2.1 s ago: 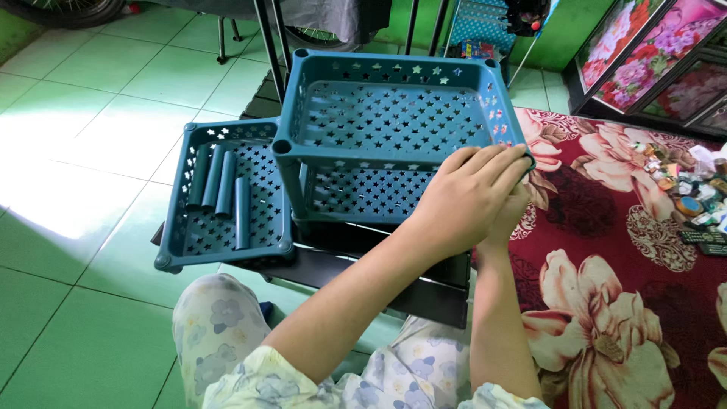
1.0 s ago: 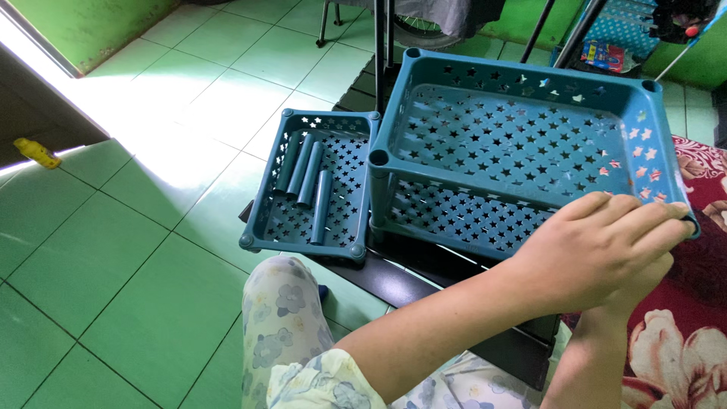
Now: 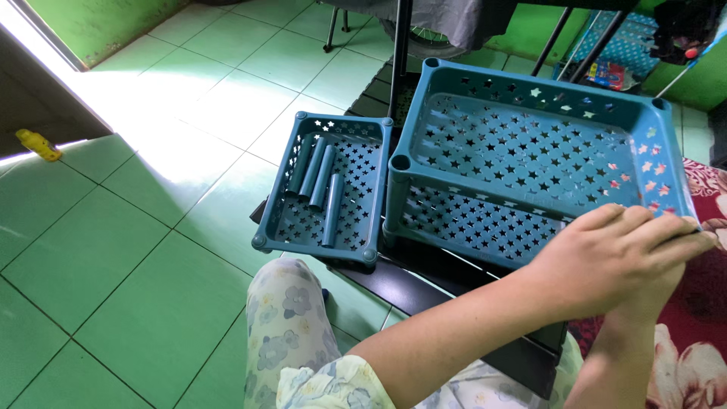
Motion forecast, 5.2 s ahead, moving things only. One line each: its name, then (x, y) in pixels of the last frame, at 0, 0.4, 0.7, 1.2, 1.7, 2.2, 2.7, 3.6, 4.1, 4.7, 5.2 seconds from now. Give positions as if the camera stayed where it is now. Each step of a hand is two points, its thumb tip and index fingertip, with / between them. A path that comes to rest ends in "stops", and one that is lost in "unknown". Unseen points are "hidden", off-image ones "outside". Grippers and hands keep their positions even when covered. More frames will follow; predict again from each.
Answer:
blue two-tier plastic rack: (528, 162) (528, 162) (528, 162) (528, 162) (528, 162) (528, 162) (536, 178) (528, 179) (529, 179) (526, 180) (524, 171)
left hand: (660, 260)/(705, 237) (643, 271)/outside (426, 229)/(407, 191) (412, 181)/(403, 185) (413, 177)/(414, 183) (420, 183)/(420, 185) (425, 193)/(410, 188) (407, 196)/(402, 212) (405, 197)/(403, 205) (411, 218)/(390, 194) (325, 244)/(309, 228)
right hand: (623, 227)/(641, 214) (626, 233)/(668, 208) (688, 281)/outside (383, 182)/(394, 156) (381, 176)/(391, 165) (386, 177)/(394, 168) (516, 262)/(534, 246) (598, 248)/(594, 270) (603, 247)/(611, 256) (608, 238)/(613, 260) (607, 231)/(613, 243)

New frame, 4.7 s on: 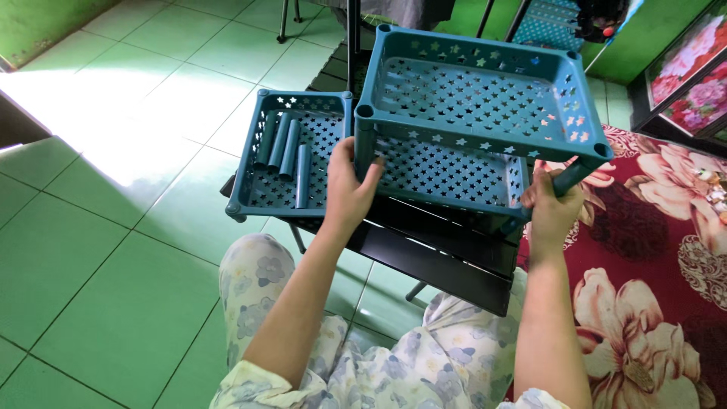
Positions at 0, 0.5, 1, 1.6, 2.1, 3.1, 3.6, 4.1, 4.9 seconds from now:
blue plastic tube: (302, 176) (302, 176) (302, 176) (283, 97) (422, 37) (629, 26) (527, 66) (541, 85) (574, 66)
left hand: (380, 161)/(360, 142) (307, 190)/(292, 177) (320, 193)/(298, 186) (280, 121)/(273, 126) (376, 15)/(388, 47) (596, 35)/(581, 37) (482, 170)/(451, 146) (493, 184)/(449, 169) (496, 186)/(446, 163)
right hand: (540, 169)/(545, 187) (540, 166)/(545, 175) (501, 217)/(532, 218) (547, 156)/(584, 150) (492, 49)/(481, 39) (646, 24)/(620, 32) (539, 66)/(534, 63) (551, 87)/(542, 77) (590, 73)/(574, 62)

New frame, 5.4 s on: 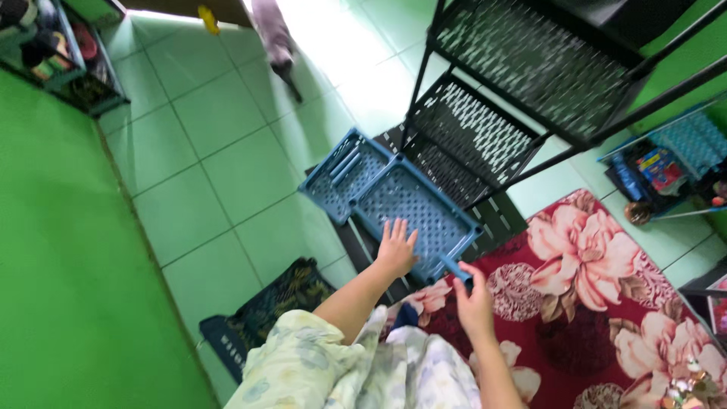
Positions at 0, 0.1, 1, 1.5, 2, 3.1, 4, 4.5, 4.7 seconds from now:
blue plastic tube: (457, 269) (459, 274) (493, 256) (498, 249) (493, 253) (494, 245) stops
left hand: (418, 260)/(414, 229) (418, 268)/(416, 236) (423, 287)/(415, 256) (421, 296)/(414, 267) stops
right hand: (457, 279)/(462, 266) (460, 280)/(467, 268) (496, 259)/(505, 252) (499, 250)/(509, 247) (485, 254)/(496, 247) (481, 236)/(495, 237) (485, 237)/(481, 239) (477, 230)/(480, 239) (485, 232)/(480, 238)

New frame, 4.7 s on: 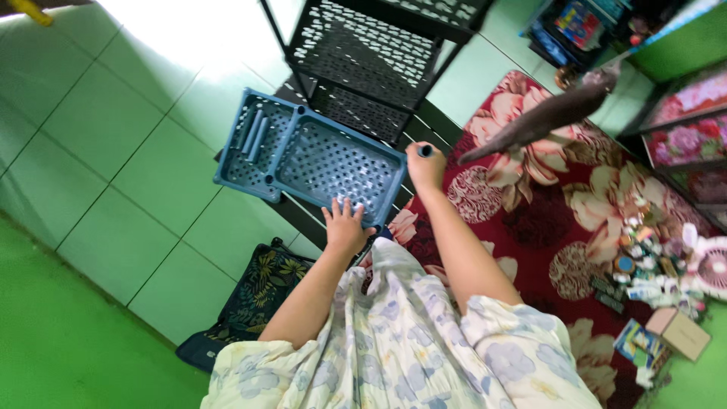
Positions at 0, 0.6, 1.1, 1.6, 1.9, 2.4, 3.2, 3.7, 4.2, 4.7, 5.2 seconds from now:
blue plastic tube: (420, 152) (424, 155) (424, 156) (426, 155) (425, 154) (429, 152) (432, 147) (412, 134) stops
blue plastic tube: (258, 139) (258, 139) (258, 139) (258, 139) (258, 139) (258, 139) (258, 139) (258, 139) (258, 139) (241, 100) (207, 139)
left hand: (374, 231)/(360, 205) (376, 230)/(363, 203) (377, 233)/(363, 206) (379, 233)/(364, 206) (379, 232)/(364, 206) (380, 233)/(365, 206) (380, 229)/(368, 200) (288, 264)/(257, 242) (249, 296)/(217, 278) (255, 312)/(232, 301) (250, 316)/(236, 294)
right hand: (413, 141)/(411, 149) (410, 146)/(410, 150) (414, 148)/(414, 152) (414, 152)/(412, 158) (411, 153)/(416, 153) (418, 148)/(421, 151) (421, 143)/(424, 144) (393, 155)/(414, 137) (244, 188)/(241, 173) (237, 141)/(238, 122) (215, 145)/(209, 138)

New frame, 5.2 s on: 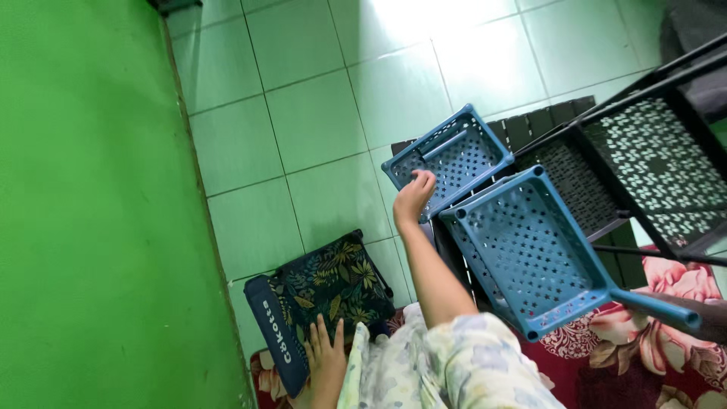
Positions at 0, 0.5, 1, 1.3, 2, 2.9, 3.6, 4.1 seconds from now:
blue plastic tube: (418, 177) (435, 281) (611, 325) (643, 355) (598, 355) (569, 373) (556, 377) (550, 378)
left hand: (340, 346)/(340, 316) (384, 340)/(374, 303) (469, 342)/(471, 303) (491, 353)/(501, 311) (479, 345)/(488, 311) (479, 344)/(494, 313) (472, 336)/(493, 311) (469, 335)/(494, 310)
right hand: (414, 181)/(414, 173) (437, 284)/(446, 273) (621, 333)/(639, 329) (650, 362)/(667, 361) (589, 355)/(612, 347) (560, 362)/(567, 359) (545, 368)/(561, 364) (541, 371)/(569, 374)

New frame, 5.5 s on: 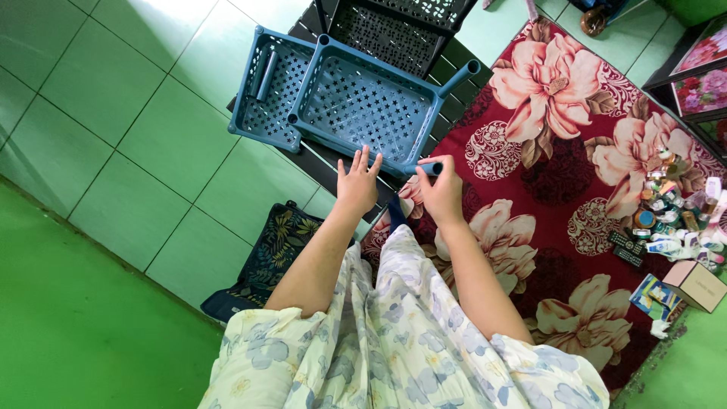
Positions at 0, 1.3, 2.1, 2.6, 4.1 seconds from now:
blue plastic tube: (424, 169) (417, 165) (421, 166) (420, 165) (434, 152)
left hand: (370, 188)/(379, 154) (369, 184)/(381, 153) (369, 185)/(384, 154) (371, 186)/(384, 153) (344, 237)/(336, 221)
right hand: (417, 167)/(429, 160) (395, 173)/(409, 159) (409, 161)/(412, 167) (407, 167)/(415, 160) (424, 137)/(423, 153)

